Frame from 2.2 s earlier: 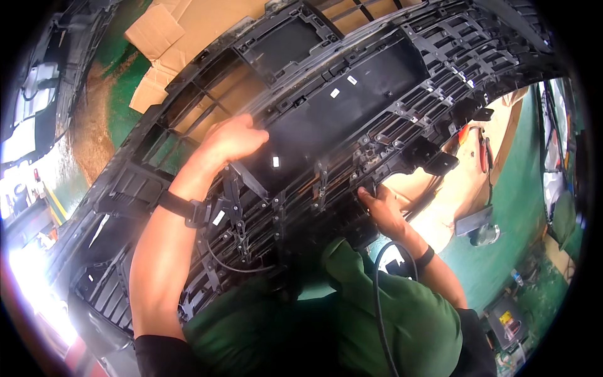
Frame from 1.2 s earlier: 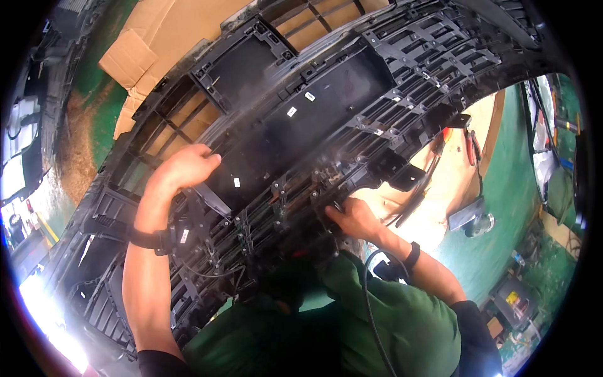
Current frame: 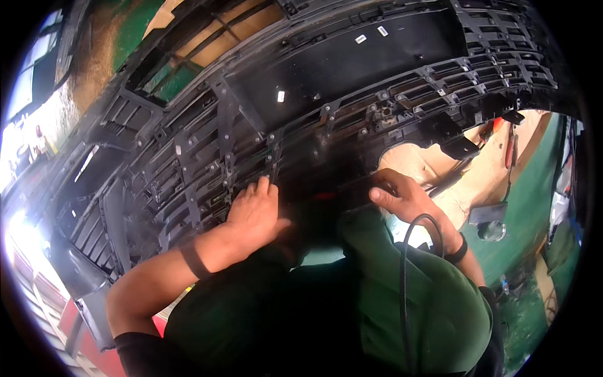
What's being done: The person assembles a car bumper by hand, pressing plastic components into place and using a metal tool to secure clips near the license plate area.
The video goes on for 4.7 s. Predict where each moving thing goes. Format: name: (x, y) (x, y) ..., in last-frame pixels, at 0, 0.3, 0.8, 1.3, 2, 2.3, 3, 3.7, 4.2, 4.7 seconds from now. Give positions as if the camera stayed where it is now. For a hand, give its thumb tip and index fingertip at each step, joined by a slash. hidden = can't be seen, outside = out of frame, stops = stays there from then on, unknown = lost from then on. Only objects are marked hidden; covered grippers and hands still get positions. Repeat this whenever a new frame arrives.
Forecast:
black plastic car bumper with grille: (339, 90) (348, 89) (343, 92) (342, 103) (343, 100) (347, 95) (353, 78) (346, 70) (341, 67) (341, 69)
bent metal pry tool: hidden hidden (377, 219) (396, 235) (385, 229) (378, 230) (384, 216) (376, 188) hidden hidden
left hand: (286, 220)/(272, 194) (275, 226)/(274, 199) (264, 235)/(264, 212) (222, 248)/(216, 248) (250, 230)/(246, 218) (251, 209)/(264, 185) (296, 186)/(297, 168) (291, 185)/(293, 170) (289, 185)/(291, 163) (282, 183)/(285, 164)
right hand: (372, 190)/(376, 182) (360, 182)/(355, 186) (363, 184)/(365, 193) (381, 184)/(393, 196) (370, 185)/(383, 196) (366, 184)/(376, 197) (377, 176)/(372, 184) (371, 153)/(369, 153) (365, 146)/(370, 140) (403, 139)/(406, 137)

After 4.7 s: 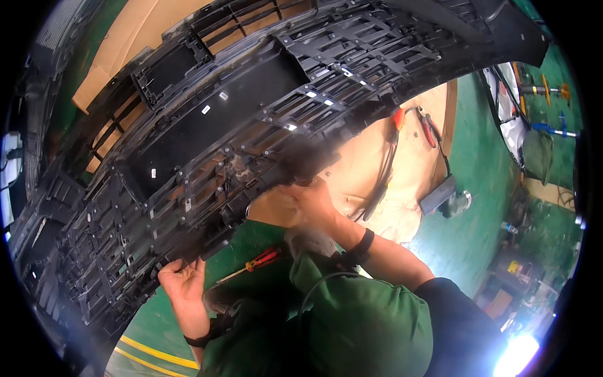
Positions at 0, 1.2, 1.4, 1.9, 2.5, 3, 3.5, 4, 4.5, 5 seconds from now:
black plastic car bumper with grille: (217, 139) (221, 134) (220, 135) (215, 138) (230, 147) (229, 145) (223, 145) (223, 145) (227, 142) (230, 140)
red and yellow screwdriver: (250, 266) (250, 266) (250, 266) (250, 266) hidden hidden (277, 260) (313, 240) (411, 197) (302, 270)
bent metal pry tool: hidden hidden hidden hidden (342, 213) (386, 169) hidden hidden hidden hidden
left hand: (177, 256)/(179, 239) (207, 227)/(215, 204) (209, 229)/(216, 200) (201, 230)/(215, 199) (215, 242)/(222, 216) (218, 242)/(228, 227) (216, 273)/(240, 268) (144, 281)/(144, 265) (130, 140)/(130, 144) (133, 143)/(135, 157)
right hand: (283, 186)/(291, 183) (294, 181)/(298, 181) (303, 166)/(303, 172) (298, 158)/(299, 167) (335, 179)/(334, 181) (394, 106)/(392, 118) (323, 244)/(317, 229) (340, 231)/(335, 223) (433, 200)/(437, 196) (371, 352)/(349, 336)

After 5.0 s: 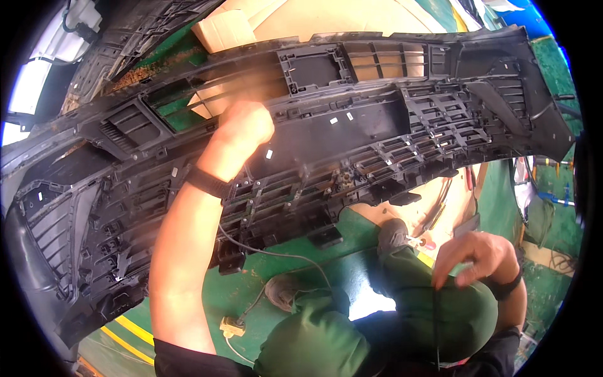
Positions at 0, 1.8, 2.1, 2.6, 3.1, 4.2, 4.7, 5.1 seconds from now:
black plastic car bumper with grille: (336, 148) (338, 156) (340, 160) (335, 153) stops
bent metal pry tool: hidden (401, 77) (400, 78) (397, 74) (418, 91) hidden (381, 55) (377, 54)
left hand: (264, 115)/(253, 128) (304, 108)/(270, 126) (309, 109)/(277, 125) (300, 102)/(273, 121) (305, 106)/(277, 123) (327, 116)/(311, 101) (319, 118)/(309, 99) (317, 117)/(307, 104)
right hand: (454, 286)/(440, 282) (347, 80)/(358, 68) (348, 81)/(358, 68) (347, 74)/(357, 65) (413, 43)/(415, 61) (361, 24)/(363, 47) (337, 65)/(343, 56) (340, 63)/(341, 56)

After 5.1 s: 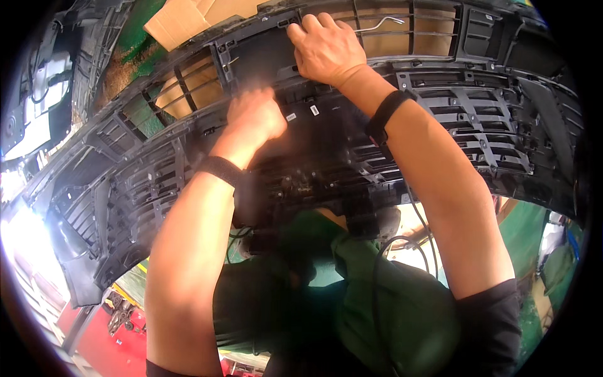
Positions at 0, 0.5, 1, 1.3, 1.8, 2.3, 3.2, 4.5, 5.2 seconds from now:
black plastic car bumper with grille: (297, 154) (300, 155) (300, 157) (302, 154) (315, 152) (316, 147) (296, 155) (318, 135) (309, 127)
bent metal pry tool: (363, 30) (363, 31) (364, 37) (375, 30) (414, 44) (446, 61) hidden (414, 227) (419, 226)
left hand: (265, 120)/(267, 96) (264, 118)/(269, 94) (265, 115)/(271, 94) (271, 119)/(275, 96) (338, 105)/(326, 79) (318, 101)/(321, 77) (305, 110)/(290, 89) (304, 91)/(288, 79) (296, 82)/(278, 70)
right hand: (301, 47)/(303, 38) (307, 46)/(305, 35) (305, 48)/(305, 37) (313, 37)/(318, 30) (402, 47)/(410, 39) (368, 44)/(385, 25) (441, 216)/(443, 215) (427, 215)/(434, 213) (422, 232)/(429, 225)

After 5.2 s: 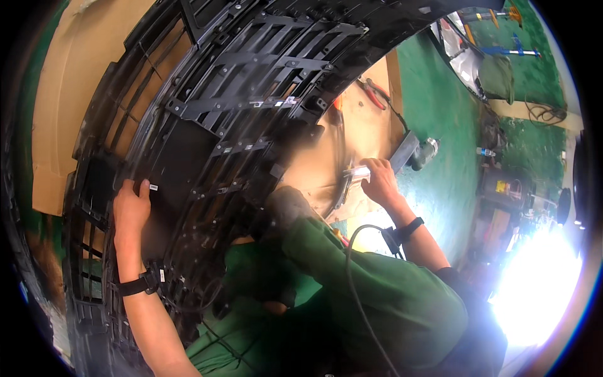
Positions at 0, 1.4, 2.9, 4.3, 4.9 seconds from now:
black plastic car bumper with grille: (187, 198) (190, 213) (193, 209) (191, 208) (195, 210)
bent metal pry tool: (358, 173) (190, 126) (168, 136) hidden (197, 133)
left hand: (146, 180)/(134, 182) (163, 181)/(153, 185) (164, 178)/(150, 178) (157, 179)/(147, 176) (161, 183)/(150, 180)
right hand: (366, 175)/(366, 164) (209, 118)/(205, 111) (175, 117)/(184, 107) (175, 94)/(188, 85) (204, 131)/(218, 120)

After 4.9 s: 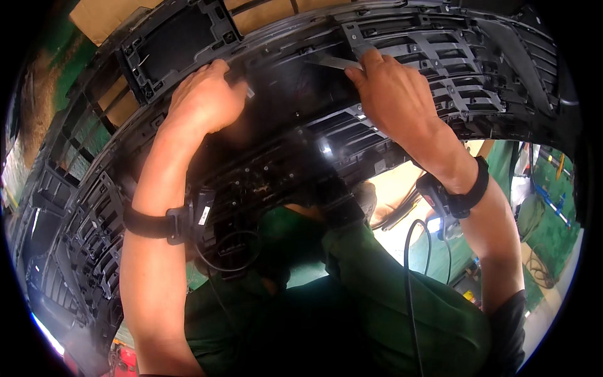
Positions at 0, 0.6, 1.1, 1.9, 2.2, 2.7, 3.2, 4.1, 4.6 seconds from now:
black plastic car bumper with grille: (261, 141) (261, 142) (262, 137) (260, 143) (258, 141) (261, 143) (262, 138) (261, 143) (240, 153)
bent metal pry tool: (344, 64) (331, 70) (330, 51) (324, 44) (318, 40) (321, 57) (366, 64) stops
left hand: (240, 84)/(220, 71) (243, 86)/(220, 69) (247, 84)/(222, 64) (240, 87)/(222, 67) (243, 81)/(224, 64) (238, 83)/(225, 73) (230, 78)/(222, 70) (243, 93)/(222, 68) (340, 112)/(312, 101)
right hand: (356, 69)/(374, 70) (339, 76)/(350, 91) (336, 57)/(348, 70) (353, 54)/(361, 55) (353, 52)/(362, 53) (322, 52)/(329, 47) (319, 25)/(332, 28) (437, 156)/(445, 159) (461, 121)/(473, 104)

